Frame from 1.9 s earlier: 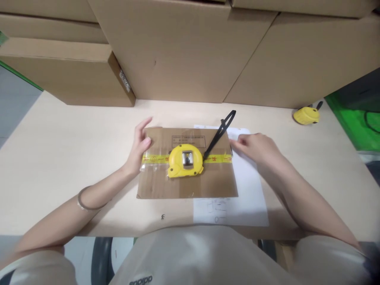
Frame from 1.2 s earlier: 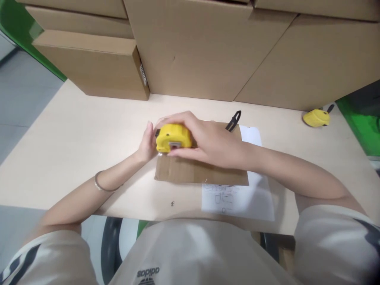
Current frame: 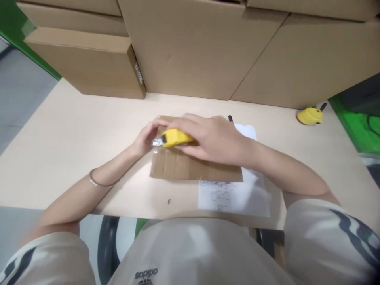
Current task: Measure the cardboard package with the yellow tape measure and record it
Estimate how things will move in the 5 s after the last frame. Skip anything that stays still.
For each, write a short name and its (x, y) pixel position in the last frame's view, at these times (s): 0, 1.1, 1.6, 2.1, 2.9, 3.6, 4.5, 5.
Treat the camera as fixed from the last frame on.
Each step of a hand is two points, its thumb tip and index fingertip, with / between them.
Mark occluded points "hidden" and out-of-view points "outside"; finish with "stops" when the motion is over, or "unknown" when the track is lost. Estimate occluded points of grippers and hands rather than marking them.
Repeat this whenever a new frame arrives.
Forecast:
yellow tape measure with black strap: (177, 139) (219, 152) (216, 102) (227, 113) (247, 134) (189, 103) (289, 131) hidden
cardboard package with yellow tape: (196, 156) (196, 156) (196, 156) (196, 156) (189, 152) (205, 143) (205, 137) (205, 138)
left hand: (152, 122)/(169, 128) (205, 201)/(219, 183) (203, 201)/(218, 183) (202, 203)/(215, 192) (161, 113)/(174, 124) (171, 155)/(163, 98) (170, 154)/(174, 107) (170, 156)/(175, 109)
right hand: (181, 144)/(168, 132) (229, 144)/(212, 153) (216, 111)/(207, 105) unknown

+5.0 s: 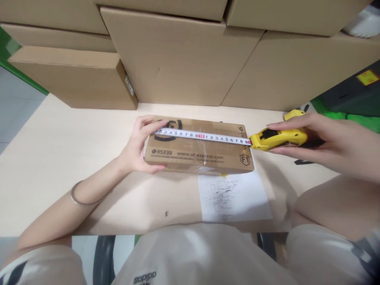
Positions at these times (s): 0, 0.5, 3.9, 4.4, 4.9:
yellow tape measure with black strap: hidden hidden hidden (342, 105) (230, 152)
cardboard package with yellow tape: (199, 147) (198, 146) (200, 148) (191, 145) (186, 156)
left hand: (165, 169)/(167, 123) (165, 170)/(166, 123) (166, 175)/(150, 108) (161, 124)/(176, 132) (159, 133)/(165, 131)

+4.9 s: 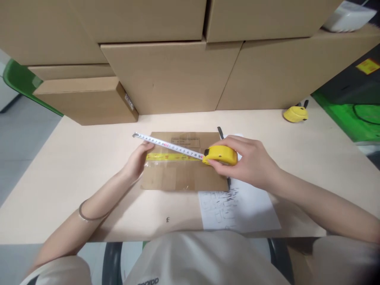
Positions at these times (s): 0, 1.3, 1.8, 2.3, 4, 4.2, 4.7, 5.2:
yellow tape measure with black strap: (221, 156) (222, 159) (223, 159) (223, 159) (220, 155) (231, 146) (239, 138) (239, 138)
black pen: (221, 135) (252, 131) (251, 136) (252, 137) (224, 145) stops
left hand: (156, 143)/(163, 139) (153, 146)/(152, 137) (153, 146)/(150, 141) (151, 146)/(149, 136) unknown
right hand: (212, 158)/(213, 152) (222, 150)/(232, 149) (220, 152)/(232, 151) (220, 151)/(232, 151) (214, 168)/(209, 148) (219, 157)/(221, 148) (231, 150)/(231, 138) (231, 150)/(229, 136)

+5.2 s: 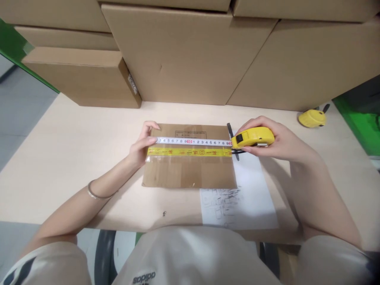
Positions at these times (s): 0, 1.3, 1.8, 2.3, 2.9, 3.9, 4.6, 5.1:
yellow tape measure with black strap: (254, 138) (280, 167) (270, 188) (315, 149) (239, 109) (219, 104) (213, 113) (212, 112)
left hand: (155, 140)/(155, 130) (167, 146)/(163, 113) (195, 147)/(195, 112) (176, 124)/(179, 103) (187, 209)/(204, 186) (205, 209)/(210, 183) (205, 194)/(213, 177) (205, 195)/(214, 177)
right hand: (241, 150)/(241, 134) (257, 167)/(264, 149) (248, 193)/(250, 166) (305, 173)/(309, 138) (224, 126)/(234, 101) (207, 120)/(206, 92) (205, 124)/(206, 102) (205, 118)/(200, 96)

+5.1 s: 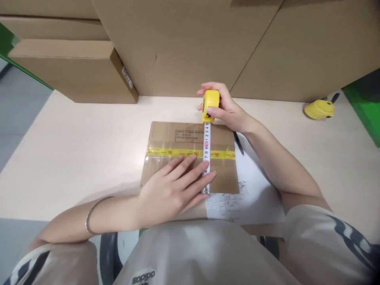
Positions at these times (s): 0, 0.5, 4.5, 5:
yellow tape measure with black strap: (211, 105) (212, 105) (314, 137) (303, 134)
cardboard package with yellow tape: (191, 156) (191, 156) (210, 149) (208, 149)
left hand: (204, 191)/(213, 173) (204, 192)/(212, 173) (168, 180)/(163, 138) (171, 169)/(162, 133)
right hand: (203, 112)/(199, 88) (205, 121)/(202, 92) unknown

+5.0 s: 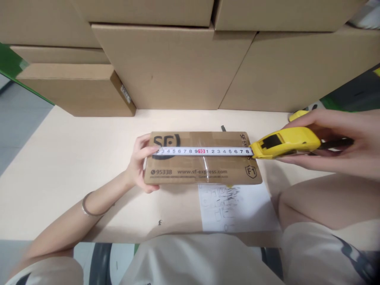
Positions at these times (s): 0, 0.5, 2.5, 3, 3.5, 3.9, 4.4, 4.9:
yellow tape measure with black strap: (286, 143) (211, 144) (190, 153) stops
cardboard package with yellow tape: (202, 158) (204, 160) hidden (191, 162) (187, 164) (186, 167) stops
black pen: hidden hidden (255, 140) (264, 150) (259, 152) (260, 160) (260, 161) (261, 163)
left hand: (167, 179)/(158, 145) (160, 185)/(140, 125) unknown

